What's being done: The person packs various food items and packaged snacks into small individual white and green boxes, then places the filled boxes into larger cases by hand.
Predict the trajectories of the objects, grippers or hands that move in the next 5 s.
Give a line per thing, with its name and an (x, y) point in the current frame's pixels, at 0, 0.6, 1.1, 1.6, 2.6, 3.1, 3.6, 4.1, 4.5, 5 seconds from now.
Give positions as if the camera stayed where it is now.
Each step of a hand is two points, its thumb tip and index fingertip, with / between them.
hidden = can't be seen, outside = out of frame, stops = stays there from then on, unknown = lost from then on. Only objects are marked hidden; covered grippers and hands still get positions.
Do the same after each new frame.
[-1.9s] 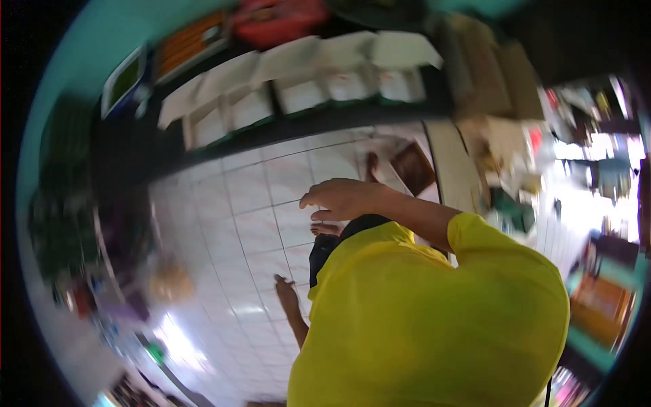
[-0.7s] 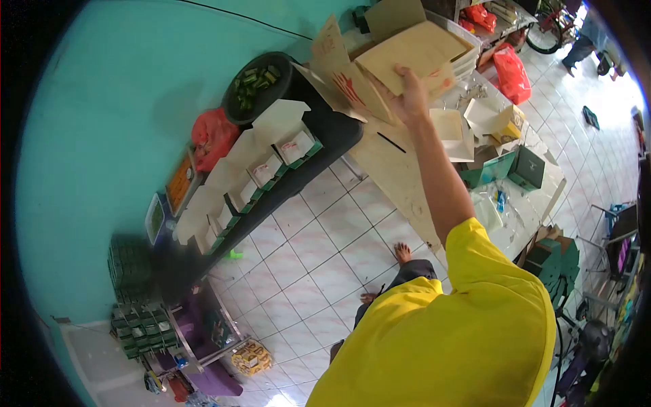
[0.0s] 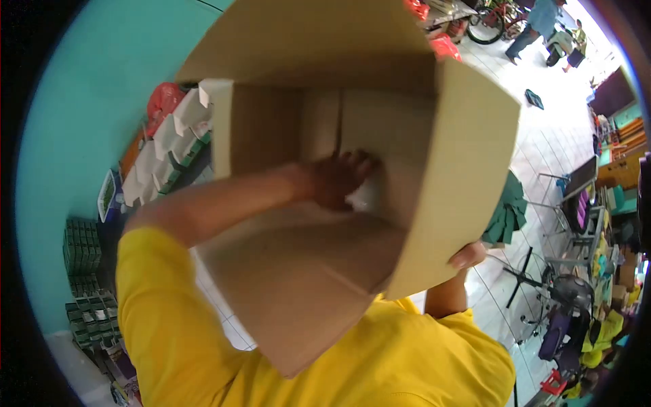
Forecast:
empty brown Vit cardboard box: (341, 173) (489, 254) (570, 303) (530, 345) (572, 190) (526, 135) (457, 110) (415, 122) stops
clear plastic scrap: (358, 199) (440, 134) hidden hidden hidden hidden hidden hidden hidden hidden
orange-red printed plastic bag: hidden hidden hidden hidden (407, 71) (407, 71) (407, 71) (407, 71) (402, 69) (420, 45)
left hand: (354, 201)/(374, 166) (445, 158)/(442, 162) (380, 193)/(366, 183) (459, 279)/(455, 277) (554, 170)/(552, 168) (521, 172)/(518, 172) (500, 121)/(496, 123) (504, 107)/(503, 111) (495, 88)/(495, 92) (496, 87)/(497, 91)
right hand: (454, 260)/(444, 211) (534, 337)/(542, 312) outside/(554, 400) (532, 376)/(531, 374) (595, 202)/(591, 204) (549, 129)/(546, 133) (486, 97)/(482, 99) (437, 75)/(430, 67) (411, 68)/(409, 66) (436, 39)/(433, 40)

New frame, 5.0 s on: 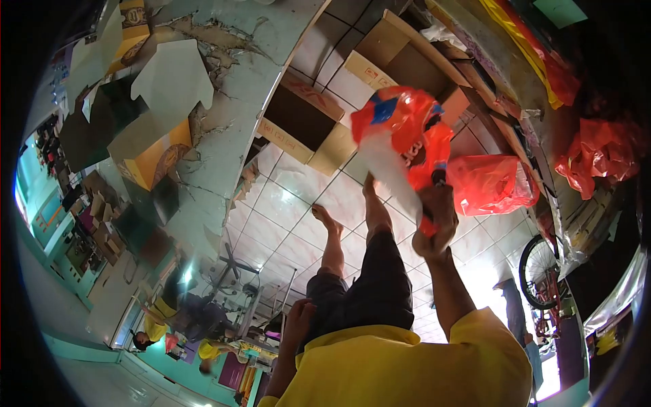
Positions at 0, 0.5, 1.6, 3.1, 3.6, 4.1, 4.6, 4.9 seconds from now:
Vit cardboard case of water cups: (407, 69) (407, 69) (407, 69) (404, 110) (389, 264) (254, 366) (209, 353) (174, 340)
orange-red printed plastic bag: (402, 137) (298, 148) (296, 135) (296, 135) (296, 135) (296, 135) hidden hidden
sealed water cup with red lid: hidden (423, 96) (423, 96) (375, 80) (279, 252) (229, 361) (208, 366) (177, 353)
small round patterned paper liners: hidden hidden hidden hidden hidden hidden (194, 356) (147, 334)
flat cardboard divider sheet: hidden hidden hidden (396, 110) (396, 235) (269, 332) (219, 332) (181, 320)
left hand: (308, 305)/(309, 301) (298, 310)/(301, 306) (339, 262)/(338, 264) (352, 99)/(344, 100) (320, 267)/(317, 261) (250, 370)/(251, 367) (232, 374)/(234, 371) (196, 363)/(199, 361)
right hand: (421, 208)/(422, 197) (297, 179)/(296, 170) (428, 96)/(429, 94) (449, 157)/(448, 162) (445, 306)/(444, 311) (286, 388)/(296, 389) (190, 354)/(192, 350) (149, 333)/(148, 328)

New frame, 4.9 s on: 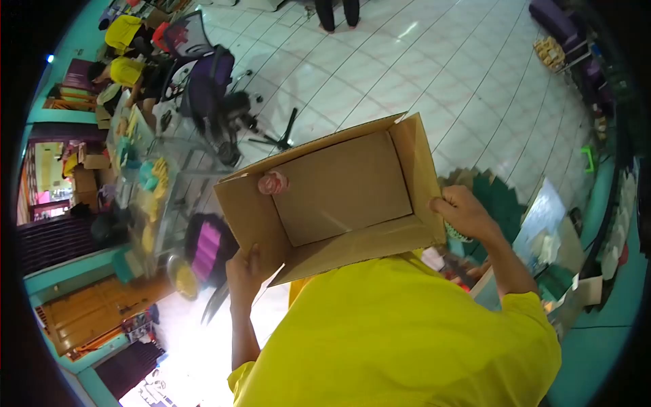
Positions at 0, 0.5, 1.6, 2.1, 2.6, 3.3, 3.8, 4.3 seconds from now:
Vit cardboard case of water cups: (334, 198) (429, 56) (608, 159) (613, 266) (587, 320) (580, 318) stops
sealed water cup with red lid: (273, 183) (417, 5) (627, 148) (630, 269) (595, 329) (585, 332) (586, 330) (605, 325)
small round patterned paper liners: (455, 230) (500, 141) (607, 179) (631, 260) (596, 295) (593, 314) (577, 311) (577, 311)
flat cardboard divider sheet: (341, 188) (432, 63) (602, 158) (612, 258) (582, 313) (573, 311) stops
left hand: (256, 246)/(257, 245) (380, 0)/(370, 6) (626, 129)/(623, 125) (635, 261)/(633, 259) (599, 325)/(600, 323) (592, 331)/(591, 330) (618, 292)/(616, 293) (616, 307)/(611, 308)
right hand: (432, 204)/(443, 210) (502, 105)/(502, 119) (620, 181)/(615, 179) (632, 273)/(630, 276) (600, 311)/(599, 306) (599, 322)/(598, 318) (583, 324)/(578, 331) (599, 327)/(596, 332)

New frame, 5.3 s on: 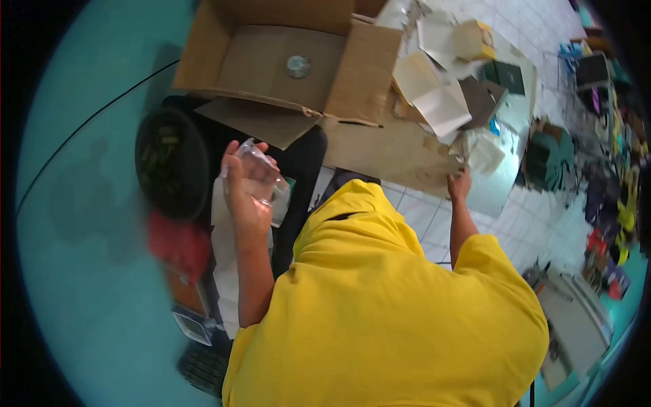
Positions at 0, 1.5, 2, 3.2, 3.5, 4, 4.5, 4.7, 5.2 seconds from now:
sealed water cup with red lid: (254, 175) (241, 76) (231, 79) (226, 69) (156, 171) (181, 311) (205, 312) (203, 299) (194, 256)
small round patterned paper liners: (298, 66) (257, 67) (240, 90) (224, 58) (171, 112) (182, 298) (182, 283) stops
flat cardboard divider sheet: (280, 66) (280, 66) (269, 67) outside outside outside hidden outside (194, 106)
small bundle of wrapped straws: hidden hidden (267, 32) outside outside (470, 9) (515, 79) (525, 104) (367, 112)
left hand: (225, 160)/(242, 142) (235, 65)/(244, 66) (232, 70)/(233, 73) (231, 54)/(227, 48) (151, 149)/(146, 133) (173, 303)/(172, 300) (194, 311)/(197, 295) (190, 296)/(197, 275) (177, 247)/(191, 227)
right hand: (450, 177)/(458, 170) (261, 72)/(254, 57) (269, 54)/(270, 45) outside outside outside (544, 40)/(538, 32) (545, 66)/(535, 59) (230, 95)/(217, 63)

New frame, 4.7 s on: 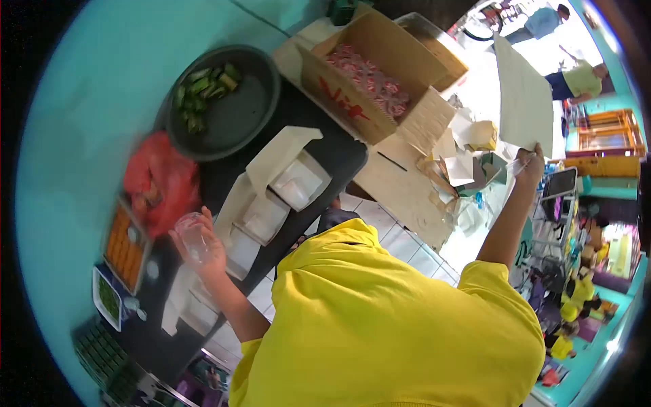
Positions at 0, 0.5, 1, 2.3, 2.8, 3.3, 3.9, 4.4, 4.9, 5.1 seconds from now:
sealed water cup with red lid: (195, 238) (262, 164) (280, 216) (300, 218) (232, 285) (239, 307) (230, 258) stops
flat cardboard divider sheet: (525, 100) (403, 55) (319, 101) stops
small bundle of wrapped straws: (520, 166) (452, 131) (331, 95) (342, 153) (327, 155) stops
sealed water cup with red lid: hidden hidden hidden hidden hidden hidden hidden (333, 79) (190, 300) (209, 295)
left hand: (170, 231)/(196, 210) (236, 144)/(265, 138) (247, 206)/(273, 188) (290, 211)/(291, 206) (232, 275)/(220, 267) (237, 300)/(228, 298) (238, 253)/(221, 255) (240, 260)/(223, 259) (242, 279)/(219, 275) (245, 291)/(224, 289)
right hand: (536, 144)/(532, 140) (449, 69)/(450, 54) (312, 97)/(310, 86) (333, 159)/(334, 149) (357, 126)/(345, 127) (350, 99)/(343, 83) unknown

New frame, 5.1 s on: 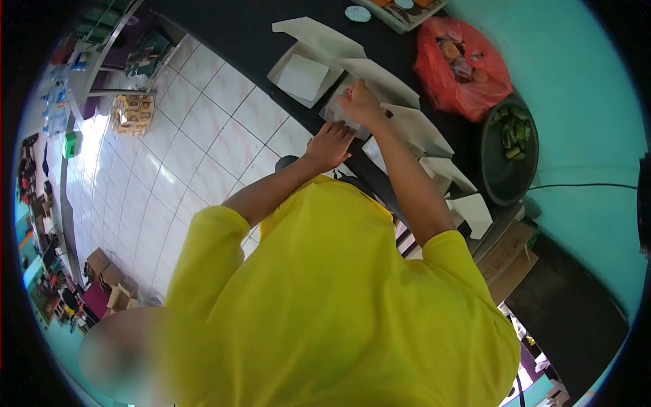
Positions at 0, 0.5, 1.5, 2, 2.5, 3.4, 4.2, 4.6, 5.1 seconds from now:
sealed water cup with red lid: hidden hidden (471, 257) (489, 279) (461, 196) (291, 74) (297, 73) stops
left hand: (350, 155)/(355, 129) (359, 153)/(363, 139) (357, 169)/(360, 161) (365, 123)/(361, 111) (250, 47)/(255, 39) (274, 76)/(277, 72) (247, 71)/(238, 66) (267, 94)/(255, 83) (348, 47)/(336, 33)
right hand: (340, 97)/(352, 86) (384, 149)/(377, 123) (464, 254)/(475, 252) (489, 280)/(493, 288) (482, 204)/(481, 193) (292, 71)/(303, 57) (515, 144)/(508, 134) (512, 115)/(512, 123) (530, 159)/(524, 156)

